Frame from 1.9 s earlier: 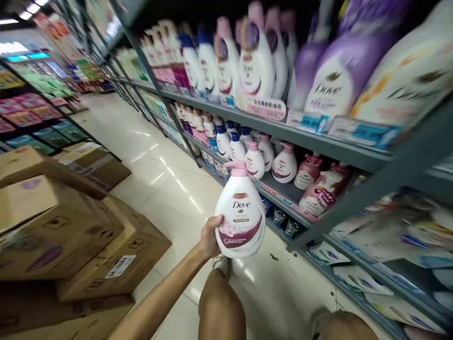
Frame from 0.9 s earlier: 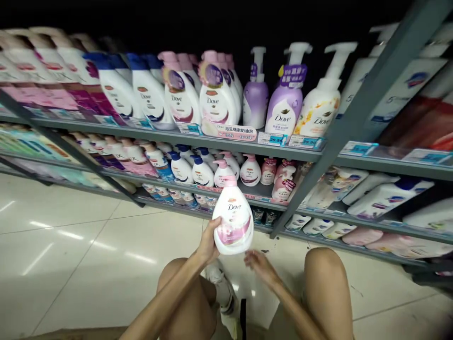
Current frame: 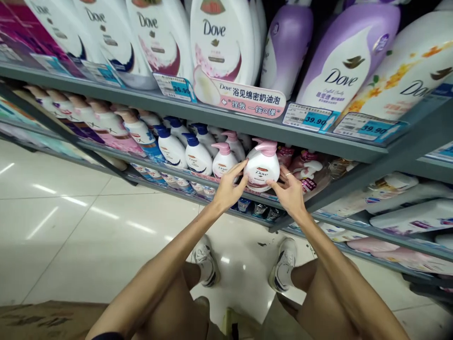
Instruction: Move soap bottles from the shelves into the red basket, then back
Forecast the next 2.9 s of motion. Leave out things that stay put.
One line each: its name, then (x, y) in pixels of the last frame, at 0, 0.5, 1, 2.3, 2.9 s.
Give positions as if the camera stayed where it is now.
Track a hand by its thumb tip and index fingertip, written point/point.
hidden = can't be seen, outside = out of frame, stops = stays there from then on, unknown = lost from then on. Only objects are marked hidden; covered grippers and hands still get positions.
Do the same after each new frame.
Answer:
white Dove bottle with pink pump: (262, 168) (257, 171) (255, 173) (255, 178) (255, 178)
left hand: (249, 176)/(250, 160) (244, 184)/(247, 165) (243, 185)/(244, 172) (224, 182)/(224, 182) (238, 186)/(238, 178)
right hand: (267, 181)/(274, 163) (259, 183)/(265, 170) (260, 186)/(262, 173) (241, 188)/(243, 186) (258, 181)/(259, 179)

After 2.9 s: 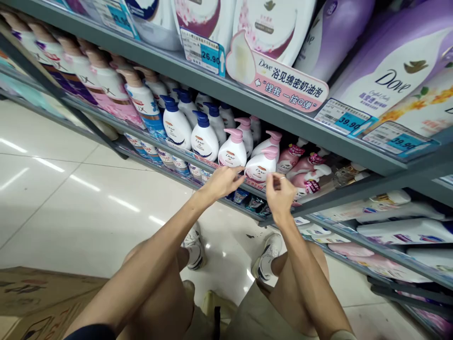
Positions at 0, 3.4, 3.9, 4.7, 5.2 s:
right hand: (266, 174)/(266, 172) outside unknown

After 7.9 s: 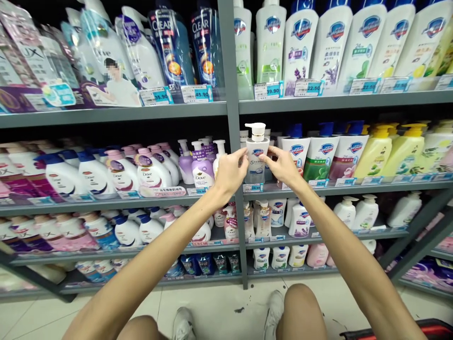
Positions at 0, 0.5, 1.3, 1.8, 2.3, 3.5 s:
white and pale blue Safeguard pump bottle: (256, 157) (251, 160) (247, 157) stops
left hand: (248, 158)/(252, 150) (231, 166)/(231, 165) (227, 162)/(242, 171) (229, 163)/(243, 170) (228, 172)/(231, 173) (242, 194)/(243, 182)
right hand: (259, 156)/(257, 149) (253, 158)/(253, 155) (250, 172)/(250, 168) (250, 172)/(250, 167) (257, 175)/(256, 172) (252, 180)/(249, 176)

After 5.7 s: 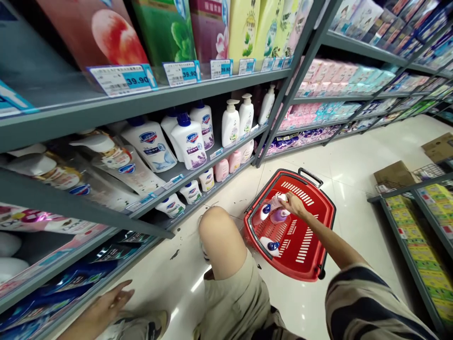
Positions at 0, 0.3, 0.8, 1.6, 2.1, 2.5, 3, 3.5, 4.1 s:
white and pale blue Safeguard pump bottle: (277, 202) (296, 205) (137, 306) hidden hidden hidden hidden hidden hidden
right hand: (280, 202)/(285, 202) (300, 196)/(313, 198) (135, 283)/(151, 244) unknown

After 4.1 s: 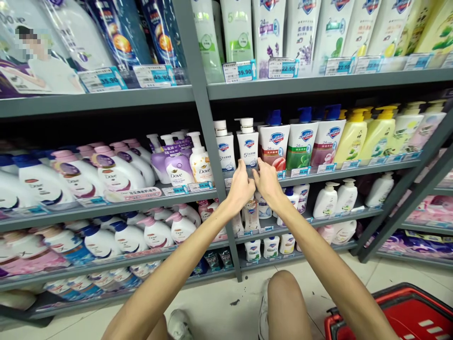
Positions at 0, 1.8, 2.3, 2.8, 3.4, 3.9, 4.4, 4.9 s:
purple Dove foam pump bottle: outside outside outside outside (231, 304) (183, 246) (192, 254) (168, 238)
left hand: (250, 178)/(246, 153) (218, 289)/(212, 298) unknown

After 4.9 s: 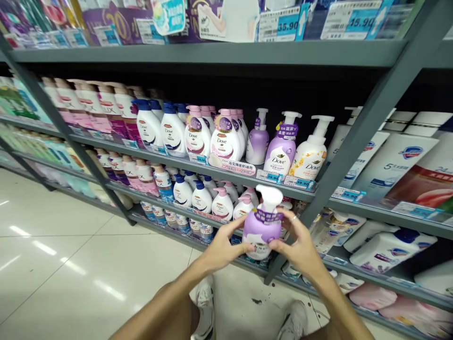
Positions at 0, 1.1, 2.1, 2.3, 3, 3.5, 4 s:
purple Dove foam pump bottle: (261, 230) (253, 139) (256, 147) stops
left hand: (257, 249)/(255, 215) (252, 154)/(249, 129) (269, 140)/(253, 130) (273, 145)/(252, 135) (264, 147)/(254, 145) (262, 175)/(263, 170) (263, 166)/(261, 163)
right hand: (267, 244)/(271, 214) (254, 149)/(264, 127) (288, 151)/(299, 139) (278, 151)/(297, 139) (279, 154)/(298, 141) (274, 175)/(272, 171) (276, 169)/(276, 164)

